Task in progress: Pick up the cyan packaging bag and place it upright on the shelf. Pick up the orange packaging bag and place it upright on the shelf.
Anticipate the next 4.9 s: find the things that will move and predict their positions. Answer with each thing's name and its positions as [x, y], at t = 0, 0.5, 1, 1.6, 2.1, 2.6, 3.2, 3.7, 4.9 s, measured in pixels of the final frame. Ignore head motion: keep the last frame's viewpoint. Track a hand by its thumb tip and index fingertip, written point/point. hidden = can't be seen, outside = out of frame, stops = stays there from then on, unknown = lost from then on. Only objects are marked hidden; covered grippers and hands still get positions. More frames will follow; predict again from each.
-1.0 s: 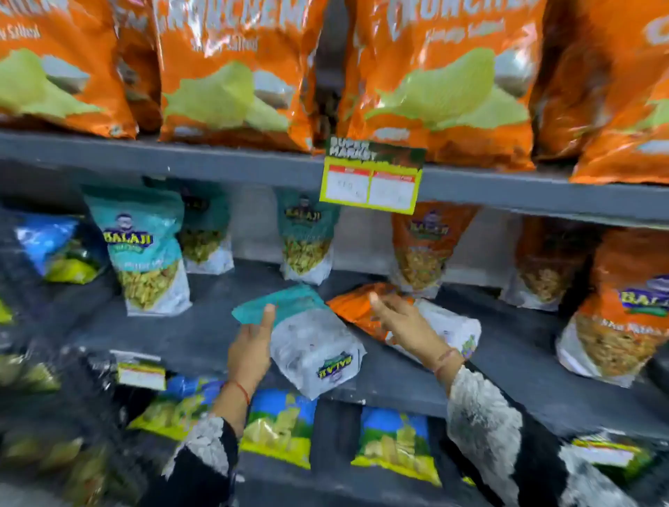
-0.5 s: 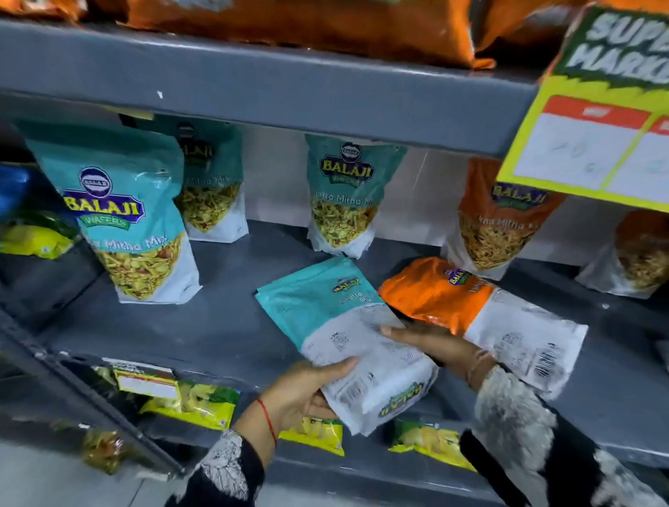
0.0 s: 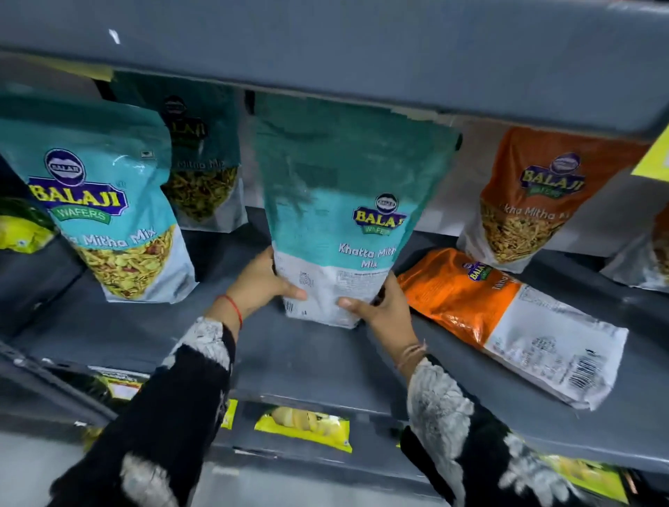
teal Balaji snack bag: [340, 214] [326, 235] [339, 222] [339, 237] stops
orange Balaji snack bag: [509, 322] [509, 322] [509, 322] [503, 319] [544, 365] [577, 269] [571, 274] [561, 258] [627, 345]
left hand: [311, 300]/[305, 254] [333, 323]/[310, 306] [322, 319]/[301, 270] [389, 372]/[384, 364] [598, 389]/[579, 392] [570, 340]/[537, 271] [613, 368]/[566, 340] [530, 346]/[501, 294] [535, 436]/[530, 394]
right hand: [341, 304]/[360, 269] [316, 329]/[344, 304] [347, 318]/[364, 289] [529, 306]/[541, 295] [586, 349]/[574, 365] [601, 317]/[634, 291] [535, 349]/[562, 332] [561, 337]/[558, 307] [578, 434]/[605, 390]

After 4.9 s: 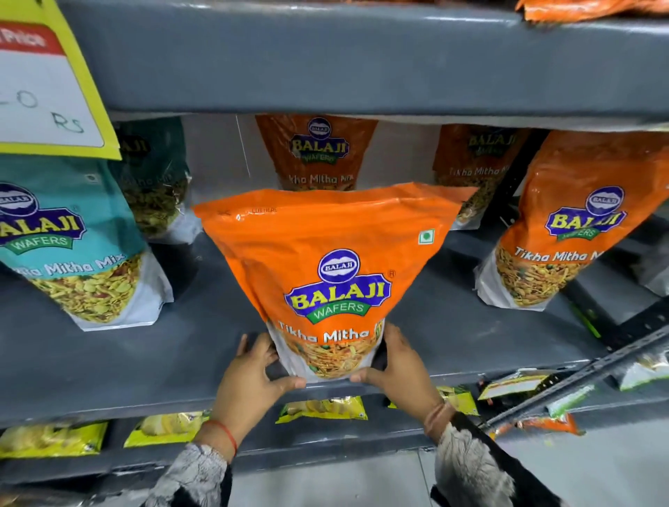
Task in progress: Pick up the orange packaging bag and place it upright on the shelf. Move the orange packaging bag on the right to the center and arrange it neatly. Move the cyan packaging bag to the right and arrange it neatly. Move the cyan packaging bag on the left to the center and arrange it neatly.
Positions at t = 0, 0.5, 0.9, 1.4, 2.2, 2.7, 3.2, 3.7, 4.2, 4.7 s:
teal Balaji snack bag: [63, 240] [63, 240] [63, 240] [63, 240] [63, 240] [63, 240] [69, 241] [41, 293] [74, 292] [74, 292]
orange Balaji snack bag: [570, 222] [570, 222] [570, 222] [597, 258] [654, 293] hidden hidden hidden hidden hidden
left hand: [307, 385]/[290, 349] [301, 386]/[283, 338] [483, 334]/[482, 325] [522, 300]/[522, 306] [322, 420]/[320, 417] [93, 338]/[68, 284] [78, 342]/[78, 300] [54, 408]/[47, 354] outside outside
right hand: [347, 373]/[365, 329] [368, 376]/[407, 315] [593, 281]/[561, 274] [609, 302]/[567, 287] [363, 491]/[354, 450] [123, 338]/[170, 268] [129, 338]/[161, 294] [102, 403]/[140, 353] outside outside

